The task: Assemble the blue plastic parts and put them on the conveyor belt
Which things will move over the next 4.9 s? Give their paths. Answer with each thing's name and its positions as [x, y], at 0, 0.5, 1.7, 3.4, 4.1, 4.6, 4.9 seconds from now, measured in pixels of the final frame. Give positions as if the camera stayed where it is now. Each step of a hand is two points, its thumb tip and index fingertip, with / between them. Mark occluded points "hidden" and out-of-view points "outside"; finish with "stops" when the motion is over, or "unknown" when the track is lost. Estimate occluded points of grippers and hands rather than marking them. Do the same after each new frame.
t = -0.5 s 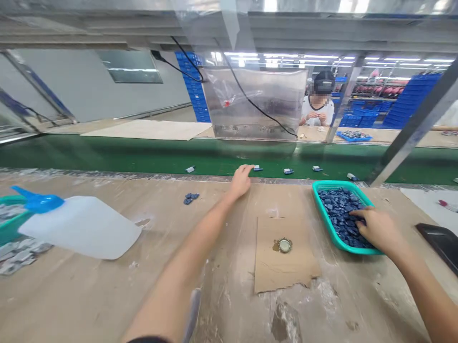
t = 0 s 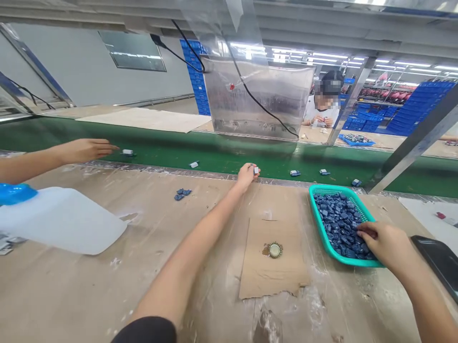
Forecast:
blue and grey plastic piece: [256, 171] [243, 227] [257, 246] [254, 173] [267, 178] stops
small blue plastic cap: [356, 230] [333, 222] [268, 251] hidden hidden hidden hidden
blue and grey plastic piece: [194, 165] [194, 165] [194, 165] [194, 165] [238, 250] [232, 263] [241, 289]
small blue plastic cap: hidden hidden hidden hidden [284, 241] [272, 253] [280, 247]
left hand: [253, 167]/[258, 168] [252, 238]/[256, 217] [259, 261]/[256, 250] [247, 170]/[249, 165] [253, 236]/[255, 224] [261, 244]/[264, 228] [269, 264]/[271, 250]
right hand: [359, 232]/[354, 231] [338, 223]/[333, 215] [267, 252]/[283, 237] unknown

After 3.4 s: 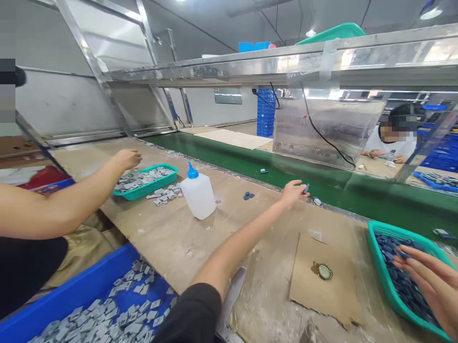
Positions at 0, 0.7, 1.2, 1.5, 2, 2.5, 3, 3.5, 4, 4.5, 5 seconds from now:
blue and grey plastic piece: [306, 190] [318, 197] stops
blue and grey plastic piece: [317, 201] [309, 234] [309, 239] [320, 253] [326, 256] [335, 273] [298, 187] [306, 186] stops
small blue plastic cap: hidden [340, 257] [324, 266] [338, 257] [334, 259] [339, 276] hidden hidden hidden hidden hidden
blue and grey plastic piece: [263, 171] [263, 171] [263, 171] [263, 171] [263, 171] [263, 171] [263, 171] [263, 171] [263, 171] [341, 170] [319, 240]
left hand: [305, 185]/[306, 181] [310, 241]/[311, 232] [318, 249]/[319, 238] [328, 267]/[326, 259] [336, 269]/[326, 267] [346, 286]/[331, 280] [294, 184]/[292, 178] [327, 194]/[326, 183] [305, 181]/[305, 171] [329, 183]/[331, 180] [314, 233]/[317, 226]

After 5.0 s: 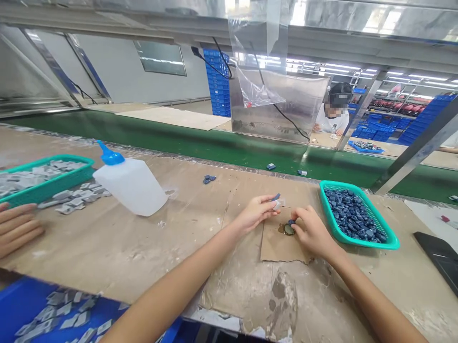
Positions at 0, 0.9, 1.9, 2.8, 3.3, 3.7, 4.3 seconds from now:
blue and grey plastic piece: [276, 200] [294, 212] [295, 204] [292, 163] stops
small blue plastic cap: [291, 222] [299, 214] [303, 213] hidden hidden hidden hidden
left hand: [277, 202]/[280, 196] [296, 222]/[296, 214] [296, 220]/[304, 216] [261, 183]/[264, 170] [255, 202]/[259, 194] stops
right hand: [296, 224]/[294, 224] [302, 215]/[313, 209] [300, 215]/[310, 212] [348, 217]/[339, 214] [354, 219]/[341, 214] [357, 217]/[349, 217] [361, 219]/[351, 215]

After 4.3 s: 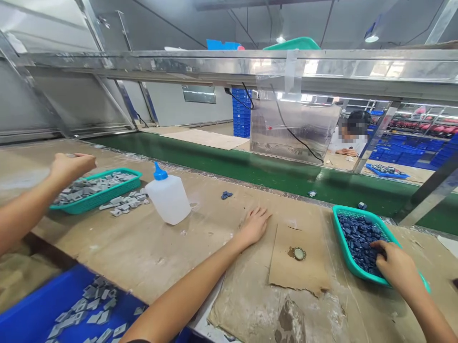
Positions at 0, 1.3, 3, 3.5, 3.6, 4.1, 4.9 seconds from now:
right hand: [381, 252]/[370, 246] [379, 252]/[367, 247] [363, 227]/[354, 224] [351, 226]/[354, 217] [351, 229]/[350, 220] [359, 229]/[353, 221] [366, 231]/[361, 225]

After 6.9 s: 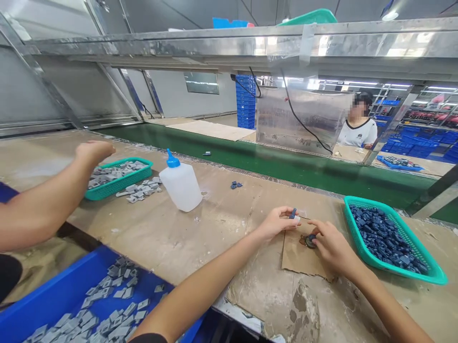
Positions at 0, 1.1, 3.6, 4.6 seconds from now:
blue and grey plastic piece: [294, 214] [309, 228] [294, 174] [294, 174]
blue and grey plastic piece: [208, 153] [208, 153] [276, 180] [303, 214]
left hand: [303, 220]/[298, 214] [315, 237]/[313, 228] [277, 188]/[278, 183] [310, 230]/[311, 226]
right hand: [316, 239]/[304, 226] [319, 230]/[324, 213] unknown

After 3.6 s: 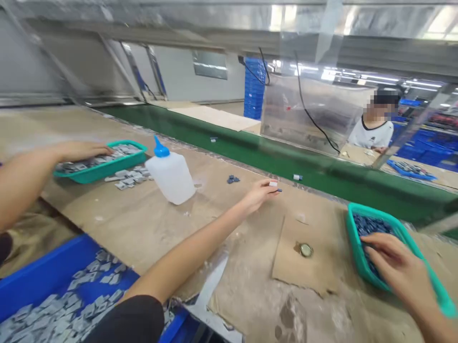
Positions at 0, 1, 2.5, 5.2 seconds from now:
blue and grey plastic piece: [275, 187] [301, 239] [314, 246] [296, 187]
blue and grey plastic piece: [213, 140] [213, 140] [213, 140] [252, 241]
left hand: [277, 191]/[278, 185] [309, 247]/[310, 241] [318, 252]/[316, 240] [298, 218]/[301, 211]

